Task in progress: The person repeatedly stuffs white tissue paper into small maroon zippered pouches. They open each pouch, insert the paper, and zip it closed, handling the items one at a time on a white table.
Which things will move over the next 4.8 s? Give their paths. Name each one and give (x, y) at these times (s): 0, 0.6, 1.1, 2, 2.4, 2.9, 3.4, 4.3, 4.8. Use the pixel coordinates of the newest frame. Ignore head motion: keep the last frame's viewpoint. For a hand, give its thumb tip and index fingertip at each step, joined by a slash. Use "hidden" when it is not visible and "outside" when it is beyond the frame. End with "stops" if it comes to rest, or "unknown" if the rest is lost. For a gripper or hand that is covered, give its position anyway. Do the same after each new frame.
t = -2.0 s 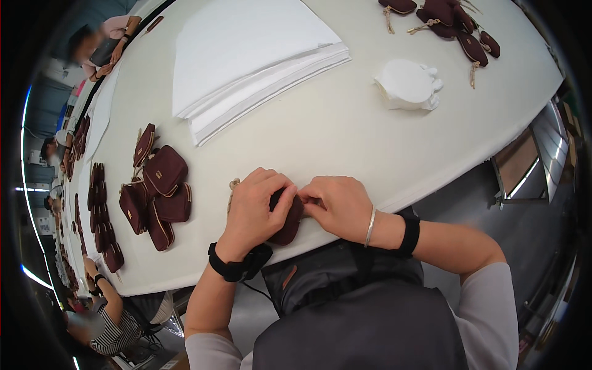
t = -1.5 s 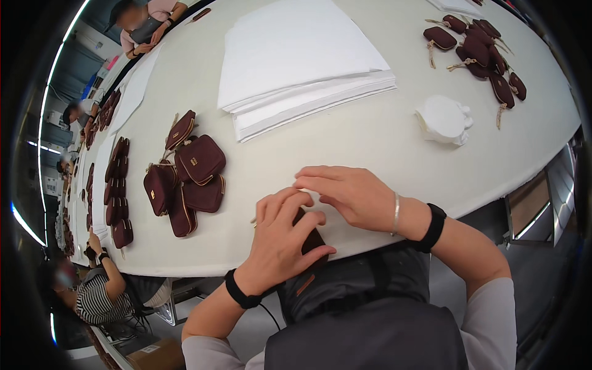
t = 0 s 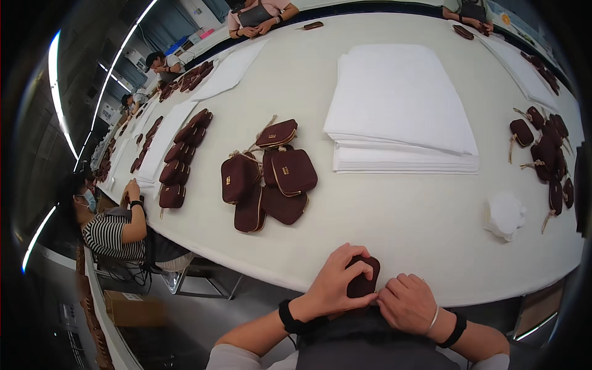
maroon zippered pouch: (363, 277) (386, 283) (369, 285) (383, 303) (366, 298) (356, 312) (367, 309) (374, 278) (390, 248)
left hand: (373, 297)/(367, 277) (391, 311)/(394, 279) (377, 306)/(383, 278) (391, 310)/(398, 281) (380, 312)/(384, 296) (362, 326)/(363, 316) (367, 321)/(387, 284) (381, 287)/(397, 256) (379, 274)/(381, 225)
right hand: (381, 302)/(387, 300) (403, 282)/(405, 287) (402, 284)/(399, 289) (420, 267)/(407, 291) (407, 280)/(401, 305) (390, 308)/(385, 327) (383, 306)/(384, 314) (397, 292)/(401, 286) (491, 235)/(496, 204)

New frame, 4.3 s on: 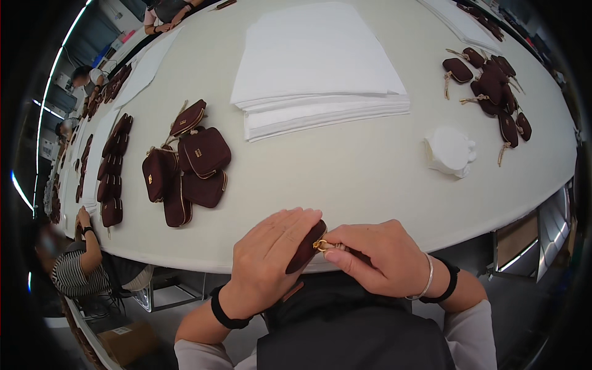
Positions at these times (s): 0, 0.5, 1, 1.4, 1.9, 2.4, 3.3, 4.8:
maroon zippered pouch: (303, 246) (321, 209) (331, 217) stops
white glove-covered weight: (450, 151) (448, 155) (440, 155) (322, 199) (301, 206) (330, 206) (408, 190) (341, 185)
left hand: (318, 254)/(322, 217) (317, 240)/(303, 188) (332, 243)/(292, 180) (327, 242)/(290, 180) (322, 239)/(284, 179) (326, 243)/(301, 186) (327, 252)/(309, 198) (331, 256)/(294, 181)
right hand: (331, 256)/(335, 249) (436, 174)/(435, 141) (430, 179)/(420, 139) (331, 235)/(299, 191) (313, 228)/(290, 181) (334, 230)/(327, 181) (389, 232)/(421, 146) (331, 220)/(323, 165)

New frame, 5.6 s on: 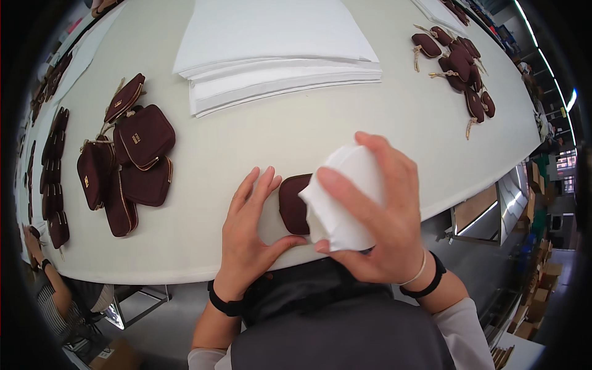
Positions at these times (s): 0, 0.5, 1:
white glove-covered weight: (346, 198) (408, 127) (415, 137)
right hand: (320, 236)/(312, 176) (387, 150)/(402, 105) (344, 226)/(353, 188)

